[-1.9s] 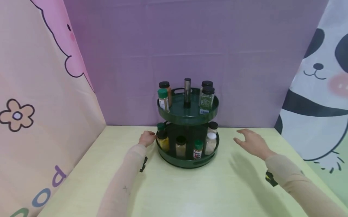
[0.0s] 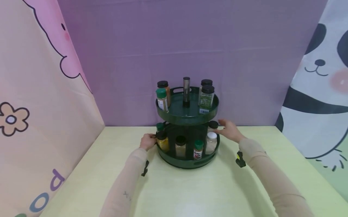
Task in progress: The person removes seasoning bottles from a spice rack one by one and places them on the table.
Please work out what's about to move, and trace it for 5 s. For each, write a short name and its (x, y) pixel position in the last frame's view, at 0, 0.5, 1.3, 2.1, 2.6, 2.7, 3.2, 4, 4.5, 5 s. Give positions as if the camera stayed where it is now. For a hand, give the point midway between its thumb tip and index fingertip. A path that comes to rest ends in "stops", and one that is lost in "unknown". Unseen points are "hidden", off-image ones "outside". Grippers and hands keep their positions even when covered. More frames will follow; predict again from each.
black-capped bottle of pale seasoning: (212, 130) (212, 130) (212, 131) (213, 128) (216, 125) (217, 124) (225, 123) (234, 125) (239, 129) (241, 132)
right hand: (217, 125) (214, 128) (214, 129) (213, 127) (216, 123) (217, 122) (225, 120) (234, 122) (239, 124) (241, 128)

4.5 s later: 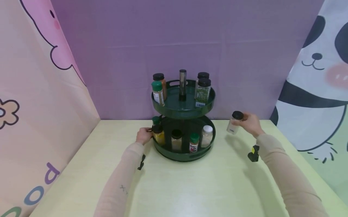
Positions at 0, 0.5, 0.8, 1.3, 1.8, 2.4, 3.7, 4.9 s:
black-capped bottle of pale seasoning: (234, 123) (236, 126) (236, 128) (236, 131) stops
right hand: (235, 119) (237, 122) (237, 124) (237, 127) (238, 128) (238, 128) (238, 115) (212, 127)

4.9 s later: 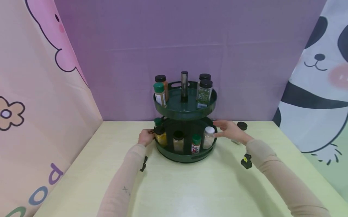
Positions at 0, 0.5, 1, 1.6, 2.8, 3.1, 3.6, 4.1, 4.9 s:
white-capped seasoning bottle: (208, 138) (208, 138) (209, 138) (208, 138) (209, 138) (209, 138) (209, 138) (210, 134) (211, 129)
right hand: (214, 128) (210, 131) (207, 133) (207, 136) (208, 136) (208, 136) (207, 136) (208, 133) (209, 127)

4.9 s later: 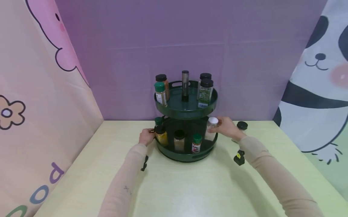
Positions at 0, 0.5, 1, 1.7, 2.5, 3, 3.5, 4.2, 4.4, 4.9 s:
white-capped seasoning bottle: (212, 129) (215, 126) (220, 126) (230, 129) (238, 135) (240, 139) (241, 141) (242, 143) stops
right hand: (209, 127) (213, 124) (220, 123) (229, 126) (236, 132) (238, 136) (240, 138) (241, 139) stops

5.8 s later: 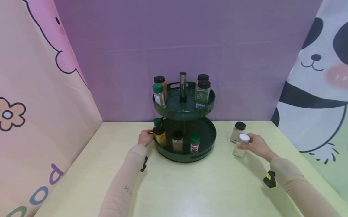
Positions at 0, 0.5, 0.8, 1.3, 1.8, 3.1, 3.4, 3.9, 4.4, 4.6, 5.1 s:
small green-capped bottle with red label: (195, 145) (195, 145) (195, 145) (195, 145) (195, 145) (195, 144) (195, 144) (195, 144) (197, 141) (199, 139) (208, 134)
right hand: (240, 142) (240, 142) (240, 137) (238, 128) (217, 128) (193, 141) (193, 143) (193, 142) (195, 138) (198, 136) (206, 131)

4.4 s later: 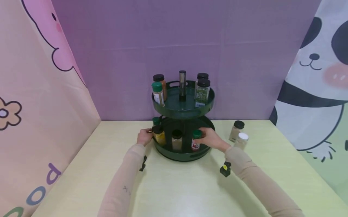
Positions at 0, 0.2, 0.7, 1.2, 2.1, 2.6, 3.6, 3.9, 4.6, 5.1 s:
small green-capped bottle with red label: (196, 140) (199, 138) (207, 133) (212, 132) (220, 137) (221, 139) (223, 143) (222, 144) stops
right hand: (195, 137) (197, 135) (206, 130) (211, 128) (219, 133) (220, 135) (221, 140) stops

